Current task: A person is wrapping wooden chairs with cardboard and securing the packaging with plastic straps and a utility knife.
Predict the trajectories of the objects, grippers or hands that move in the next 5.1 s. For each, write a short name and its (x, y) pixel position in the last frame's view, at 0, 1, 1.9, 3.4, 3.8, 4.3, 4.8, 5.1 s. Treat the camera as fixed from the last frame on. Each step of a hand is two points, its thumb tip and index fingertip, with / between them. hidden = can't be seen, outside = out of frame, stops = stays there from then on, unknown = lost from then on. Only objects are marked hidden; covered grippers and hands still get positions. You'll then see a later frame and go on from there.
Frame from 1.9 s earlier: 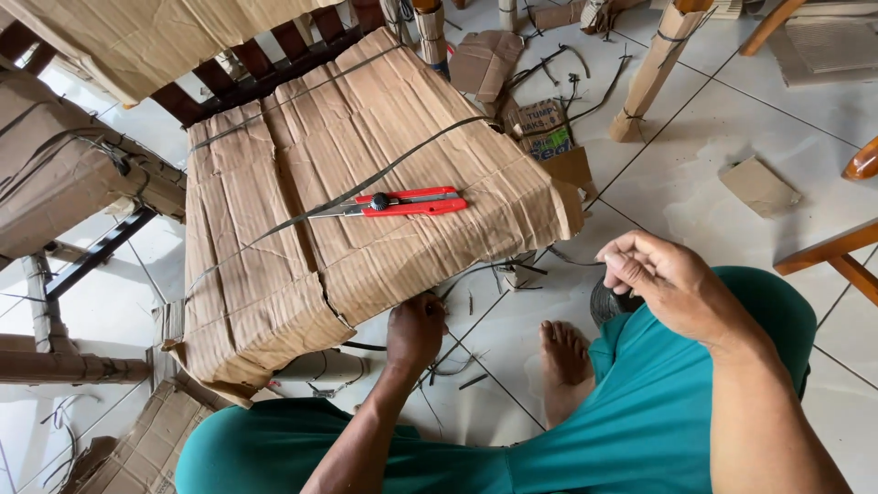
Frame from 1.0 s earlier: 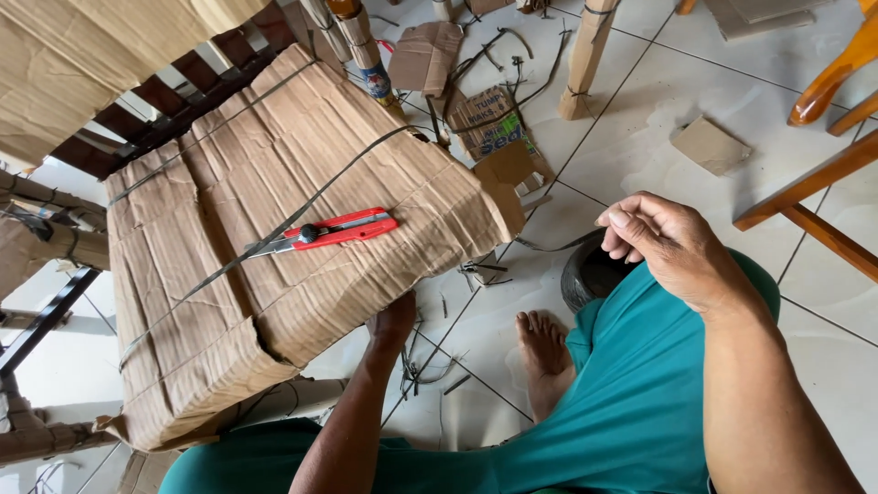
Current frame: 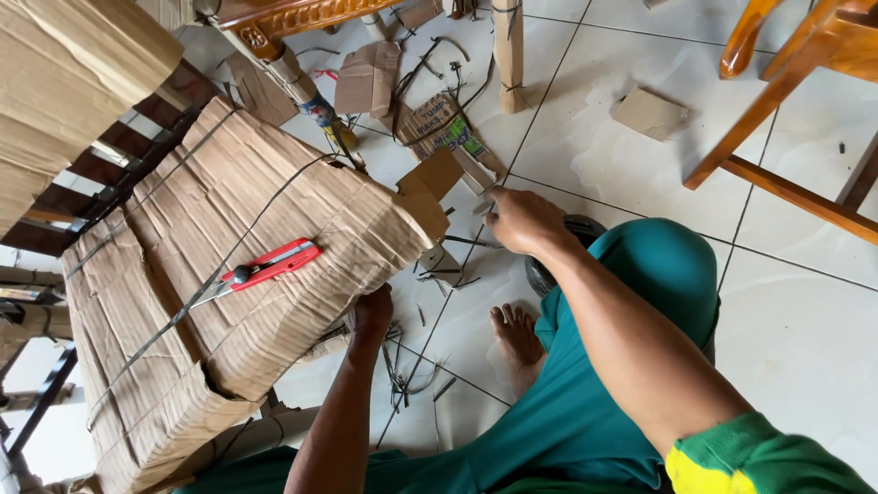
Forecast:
long black plastic strap: (466, 240) (482, 232) (387, 158) (269, 179) (262, 187) (259, 216) (295, 197) (299, 198)
left hand: (400, 282)/(404, 298) (395, 293)/(395, 310) (445, 313)/(451, 308) (241, 317)/(238, 304) (126, 333)/(137, 336) (246, 243)/(248, 242) (322, 196)/(334, 220) (314, 191)/(330, 207)
right hand: (493, 215)/(492, 196) (474, 184)/(473, 187) (445, 116)/(448, 122) (327, 147)/(341, 159) (310, 149)/(322, 162) (270, 177)/(287, 185) (275, 190)/(287, 186) (283, 179)/(301, 183)

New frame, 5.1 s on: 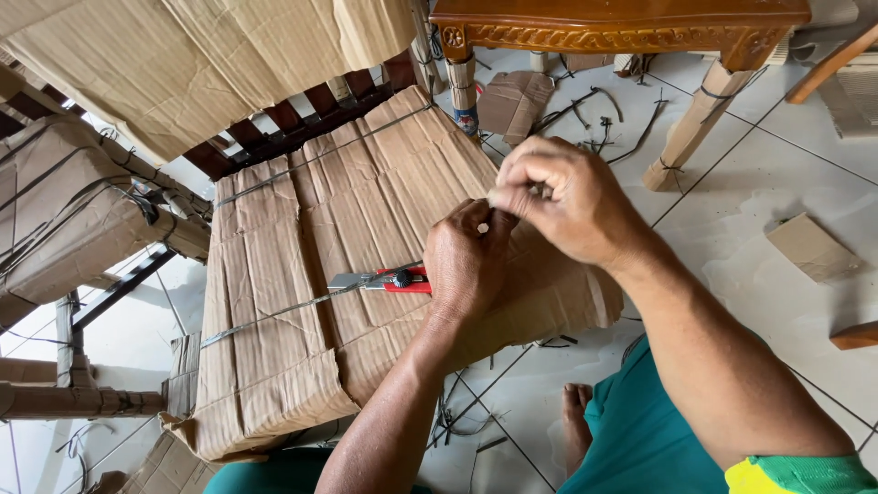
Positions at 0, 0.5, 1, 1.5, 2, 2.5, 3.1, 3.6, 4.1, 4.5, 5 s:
long black plastic strap: (491, 213) (516, 202) (532, 198) (526, 203) (527, 208) (530, 208) (541, 209) (541, 206) (520, 195) (522, 186) (527, 189)
left hand: (506, 210)/(506, 229) (499, 208)/(502, 209) (490, 209)/(491, 216) (493, 212)/(495, 214) (494, 208)/(495, 215) (497, 204)/(497, 212) (515, 207)/(521, 208) (521, 203)/(525, 204) (490, 183)/(507, 190) stops
right hand: (494, 192)/(506, 201) (568, 135)/(570, 157) (774, 92)/(757, 93) (570, 183)/(559, 188) (575, 245)/(553, 234) (585, 194)/(568, 166) (577, 210)/(559, 210) (565, 212)/(560, 208) (545, 198)/(522, 173) (522, 186)/(518, 190) (616, 157)/(613, 162)

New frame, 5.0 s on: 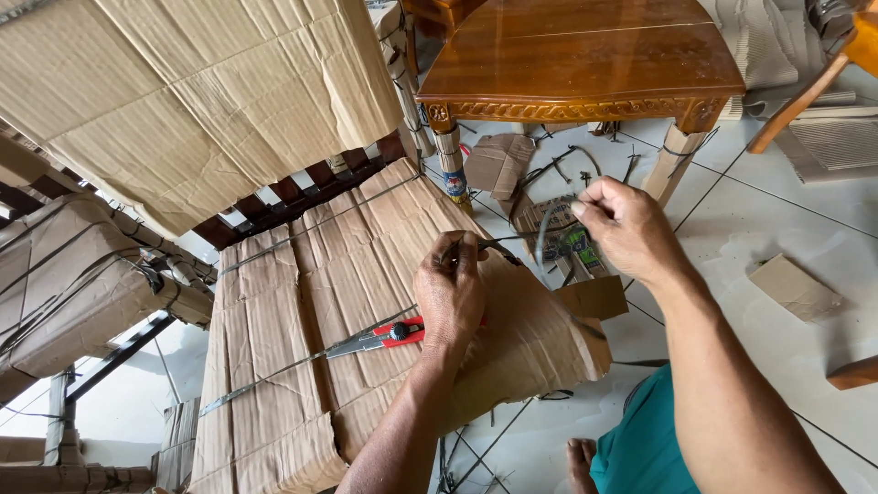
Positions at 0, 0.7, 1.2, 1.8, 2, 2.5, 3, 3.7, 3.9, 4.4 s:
long black plastic strap: (505, 240) (513, 245) (510, 238) (524, 240) (515, 247) (507, 243) (497, 231) (491, 233) (470, 246) (438, 256)
left hand: (469, 237)/(482, 244) (480, 240)/(495, 249) (485, 245)/(494, 249) (489, 254)/(497, 257) (491, 252)/(497, 255) (495, 242)/(499, 249) (486, 236)/(487, 240) (489, 238)/(482, 242) (462, 264)/(451, 244) (213, 376)/(228, 370)
right hand: (583, 208)/(581, 212) (595, 227)/(551, 199) (532, 230)/(525, 231) (609, 226)/(584, 205) (538, 243)/(517, 228) (523, 241)/(515, 241) (516, 229)/(514, 226) (498, 246)/(489, 241) (497, 238)/(494, 240) (499, 229)/(505, 227)

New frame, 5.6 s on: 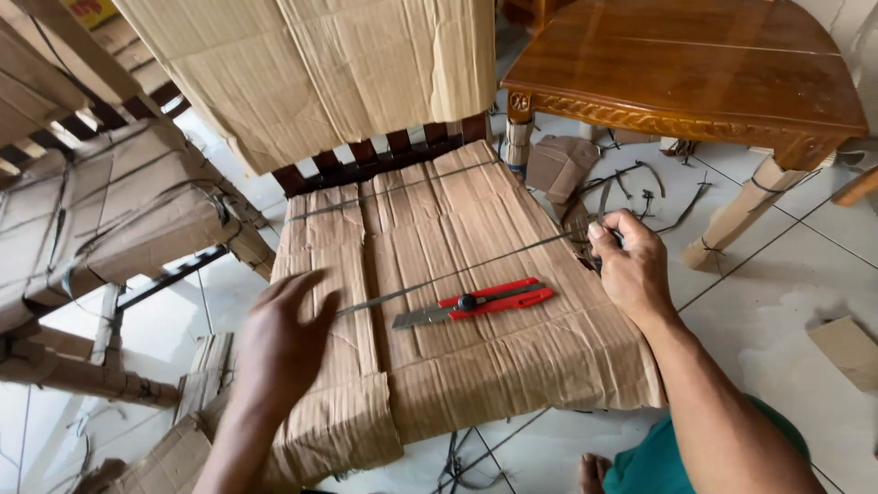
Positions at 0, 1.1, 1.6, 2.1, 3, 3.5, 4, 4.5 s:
long black plastic strap: (535, 246) (574, 236) (568, 243) (563, 246) (550, 255) (563, 242) (554, 247) (556, 253)
left hand: (338, 297)/(327, 272) (565, 240)/(574, 231) (543, 234)/(536, 247) (550, 238)/(540, 249) (533, 228)/(537, 223) (564, 250)/(566, 244) (552, 237)/(548, 249) (541, 263)/(554, 247)
right hand: (596, 233)/(598, 237) (581, 245)/(583, 240) (610, 236)/(605, 247) (580, 255)/(570, 228) (562, 253)/(556, 259) (571, 245)/(557, 252) (566, 258)/(562, 246) (566, 251)/(561, 260)

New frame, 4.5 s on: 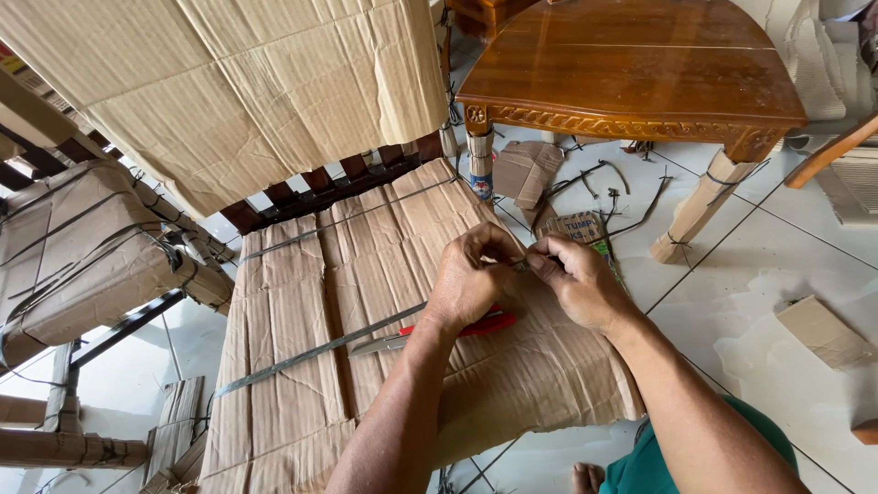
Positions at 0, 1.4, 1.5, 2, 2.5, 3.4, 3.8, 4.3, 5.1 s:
long black plastic strap: (520, 262) (535, 257) (539, 257) (534, 267) (542, 260) (531, 268) (531, 269) (547, 246) (551, 238)
left hand: (506, 274)/(518, 256) (527, 256)/(538, 251) (524, 253)/(529, 249) (526, 246)/(532, 255) (507, 231)/(513, 241) (520, 232)/(523, 249) (518, 231)/(521, 244) (561, 214)/(561, 223) (539, 227)/(539, 234)
right hand: (530, 260)/(526, 268) (541, 255)/(535, 254) (553, 260)/(548, 264) (544, 267)/(541, 272) (576, 242)/(566, 261) (560, 211)/(558, 237) (558, 216)/(556, 240) (572, 222)/(562, 242) (571, 217)/(568, 243)

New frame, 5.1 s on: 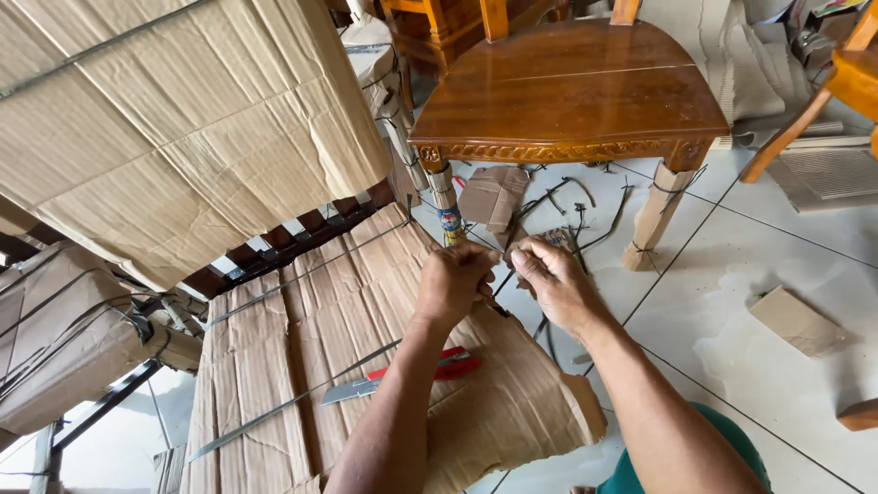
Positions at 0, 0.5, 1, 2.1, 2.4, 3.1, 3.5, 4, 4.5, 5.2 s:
long black plastic strap: (501, 268) (504, 281) (499, 280) (492, 292) (496, 293) (493, 290) (488, 286) (480, 288) (478, 285) (469, 294)
left hand: (491, 257)/(492, 264) (510, 278)/(506, 295) (495, 269)/(498, 295) (476, 283)/(490, 280) (479, 284)/(487, 275) (480, 287)/(488, 262) (474, 281)/(483, 275) (457, 268)/(461, 270) (452, 246)/(454, 258) (443, 352)/(439, 338)
right hand: (513, 248)/(515, 272) (499, 242)/(501, 252) (509, 285)/(507, 272) (508, 269)/(494, 263) (500, 289)/(489, 277) (497, 272)/(482, 269) (496, 273)/(495, 277) (498, 265)/(500, 274) (497, 277)/(501, 285) (490, 282)/(493, 280)

